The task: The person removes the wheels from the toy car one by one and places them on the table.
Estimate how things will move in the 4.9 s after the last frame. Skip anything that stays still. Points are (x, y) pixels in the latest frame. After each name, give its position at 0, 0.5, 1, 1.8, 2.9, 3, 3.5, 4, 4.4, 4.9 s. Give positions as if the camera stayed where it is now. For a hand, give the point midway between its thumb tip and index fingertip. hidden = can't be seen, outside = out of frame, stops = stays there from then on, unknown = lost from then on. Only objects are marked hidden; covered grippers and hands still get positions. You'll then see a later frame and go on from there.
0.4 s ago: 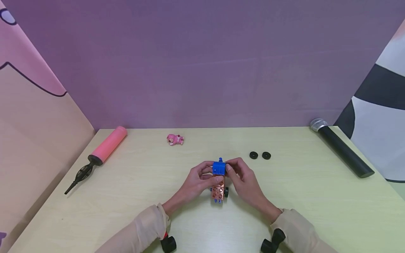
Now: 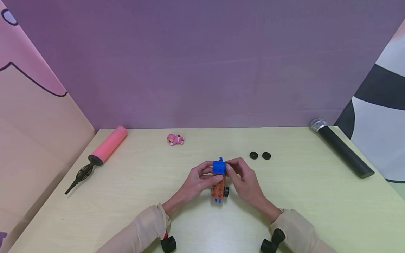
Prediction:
black toy wheel: (227, 168) (229, 166) (229, 166) (230, 166) (231, 167) (231, 167) (236, 163) (239, 163) (242, 164) (251, 164)
right hand: (234, 164) (235, 163) (236, 164) (237, 164) (237, 166) (237, 165) (240, 162) (243, 164) (246, 164) (252, 162)

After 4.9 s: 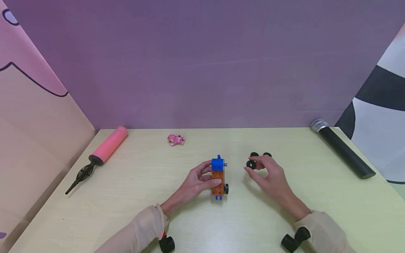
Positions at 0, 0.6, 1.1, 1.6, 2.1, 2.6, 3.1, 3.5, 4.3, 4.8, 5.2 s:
black toy wheel: (251, 164) (265, 163) (277, 159) stops
right hand: (253, 163) (267, 161) (279, 159) (282, 156) (283, 156) (281, 154) (280, 155) (281, 154) (264, 164) (239, 184) (235, 184)

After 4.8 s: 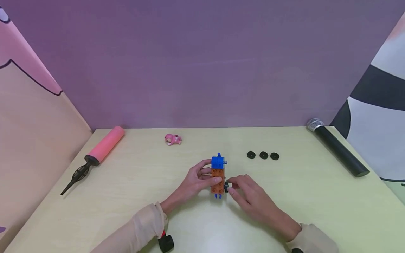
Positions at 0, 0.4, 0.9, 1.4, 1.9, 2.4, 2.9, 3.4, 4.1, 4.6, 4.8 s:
black toy wheel: (227, 187) (228, 184) (227, 184) (228, 186) (228, 183) (228, 182) (229, 184) (228, 185) (231, 182) (234, 180) (237, 178)

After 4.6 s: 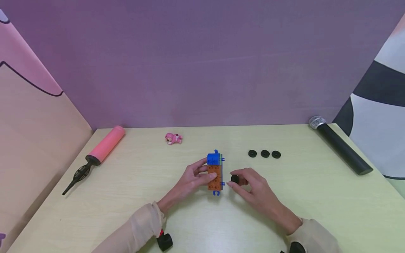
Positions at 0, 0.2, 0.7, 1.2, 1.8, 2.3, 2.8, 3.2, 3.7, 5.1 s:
black toy wheel: (235, 179) (238, 177) (246, 175) (259, 169) (273, 163) (282, 159) (286, 155) stops
right hand: (237, 178) (240, 176) (249, 173) (262, 169) (275, 162) (283, 157) (288, 154) (289, 152) stops

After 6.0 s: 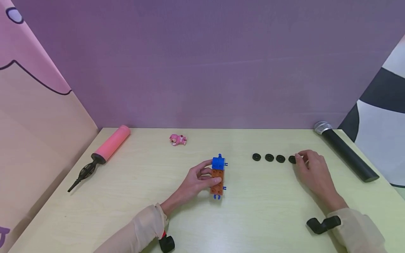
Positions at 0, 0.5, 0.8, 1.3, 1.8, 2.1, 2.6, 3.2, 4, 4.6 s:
orange and blue block toy car: (218, 176) (220, 178) (222, 180) (227, 190) (231, 186) (233, 183) (233, 183) (226, 175) (223, 170) (222, 169)
left hand: (225, 166) (226, 166) (229, 170) (238, 180) (232, 174) (230, 180) (228, 180) (222, 172) (218, 166) (218, 165)
right hand: (301, 154) (273, 167) (253, 175) (245, 182) (250, 184) (251, 182) (251, 182) (244, 174) (240, 168) (239, 167)

